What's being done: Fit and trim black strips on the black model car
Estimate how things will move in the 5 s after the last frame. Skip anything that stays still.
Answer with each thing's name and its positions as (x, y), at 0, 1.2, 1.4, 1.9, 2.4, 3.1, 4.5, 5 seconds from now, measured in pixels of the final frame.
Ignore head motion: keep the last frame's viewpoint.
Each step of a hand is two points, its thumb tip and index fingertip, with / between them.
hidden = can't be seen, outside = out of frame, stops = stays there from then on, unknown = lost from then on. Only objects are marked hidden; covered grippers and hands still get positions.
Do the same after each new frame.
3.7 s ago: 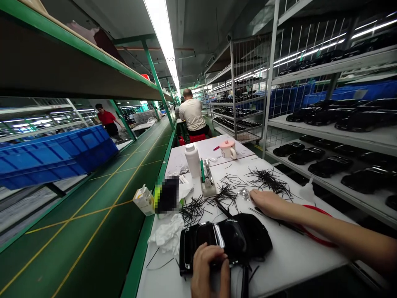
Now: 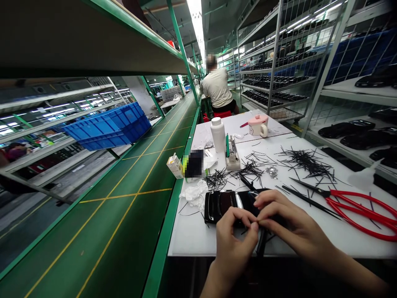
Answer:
red-handled scissors: (331, 195) (331, 195) (331, 195) (331, 195) (331, 195) (331, 195) (331, 195) (322, 211)
thin black strip: (257, 221) (241, 216) (240, 217) hidden hidden hidden hidden hidden
left hand: (255, 223)/(248, 230) (237, 219)/(239, 223) (237, 220)/(239, 225) (238, 221)/(239, 218) (242, 218)/(236, 206) (241, 219)/(234, 207) (248, 220)/(243, 230) (246, 218)/(240, 229)
right hand: (264, 220)/(262, 225) (252, 220)/(241, 216) (249, 219)/(240, 217) (256, 221)/(251, 225) (259, 221)/(254, 223) (260, 221)/(255, 224) (300, 193)/(292, 185) unknown

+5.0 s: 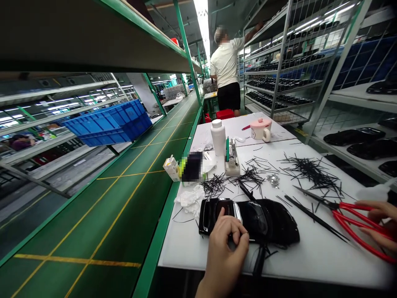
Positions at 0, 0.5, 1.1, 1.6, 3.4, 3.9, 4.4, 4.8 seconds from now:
red-handled scissors: (322, 233) (314, 241) (295, 241) (293, 243) hidden (327, 207) stops
translucent glue bottle: (375, 194) (375, 194) (375, 194) (375, 194) (375, 194) (375, 194) (330, 217) (287, 239)
left hand: (243, 234)/(235, 246) (240, 228)/(231, 241) (241, 229)/(233, 242) (242, 229)/(234, 242) (247, 238)/(242, 253) (231, 237)/(232, 253) (229, 237)/(229, 254) (225, 232)/(224, 248)

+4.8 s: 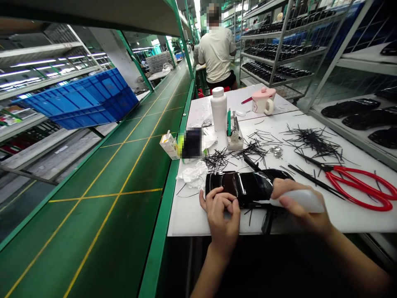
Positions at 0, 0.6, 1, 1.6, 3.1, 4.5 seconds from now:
translucent glue bottle: (300, 201) (279, 205) (279, 206) (279, 206) (283, 206) (368, 151)
left hand: (231, 202)/(232, 215) (232, 201)/(232, 215) (232, 202)/(232, 215) (232, 202)/(232, 216) (231, 203)/(232, 216) (227, 200)/(224, 213)
right hand: (278, 195)/(276, 202) (260, 201)/(262, 208) (259, 201)/(262, 208) (260, 202)/(262, 209) (263, 200)/(265, 208) (357, 154)/(375, 143)

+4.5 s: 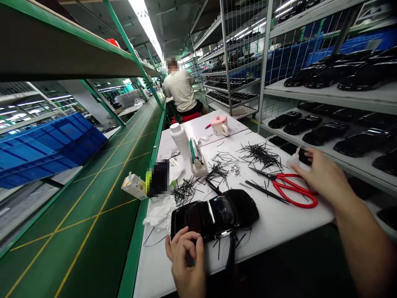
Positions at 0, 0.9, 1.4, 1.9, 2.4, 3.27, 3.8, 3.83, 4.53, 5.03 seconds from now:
black tweezers: (267, 192) (258, 212) (253, 211) (251, 212) (251, 214) (252, 231) (252, 233) (251, 233) (248, 234) (232, 232)
left hand: (197, 241)/(193, 258) (218, 238)/(215, 257) (218, 238)/(212, 258) (218, 240)/(213, 260) (209, 244)/(208, 259) (214, 235)/(207, 233) (215, 235)/(209, 236) stops
right hand: (291, 164)/(300, 152) (239, 227)/(239, 223) (237, 224)/(237, 222) (237, 224)/(237, 222) (241, 227)/(240, 226) (239, 234)/(237, 238) (240, 236)/(237, 239) (240, 236)/(237, 239) (239, 236)/(236, 239) (229, 235)/(230, 240)

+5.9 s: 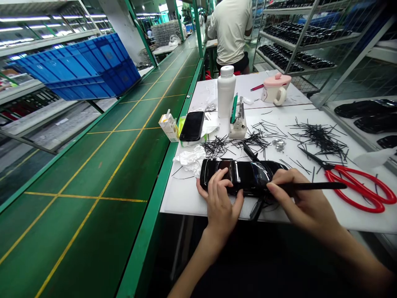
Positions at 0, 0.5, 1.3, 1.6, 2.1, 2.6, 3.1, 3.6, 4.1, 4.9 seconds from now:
black tweezers: (304, 186) (293, 159) (295, 177) (295, 177) hidden hidden hidden hidden hidden hidden
thin metal pin: hidden hidden (243, 104) (258, 110) (265, 179) (258, 186) (257, 186) (246, 140) (237, 108) hidden
left hand: (238, 189)/(234, 190) (233, 191)/(233, 192) (232, 192)/(234, 182) (233, 190)/(233, 177) (237, 189)/(233, 175) (236, 190)/(232, 175) (235, 191)/(232, 176) (262, 230)/(234, 184) (249, 212)/(231, 188) (226, 226)/(222, 201)
right hand: (269, 187)/(272, 194) (290, 169)/(304, 171) (238, 99)/(248, 105) (270, 85)/(280, 98) (287, 164)/(292, 172) (271, 182)/(274, 188) (268, 184)/(271, 189) (279, 163)/(282, 168) (236, 113)/(237, 112) (272, 171)/(263, 149)

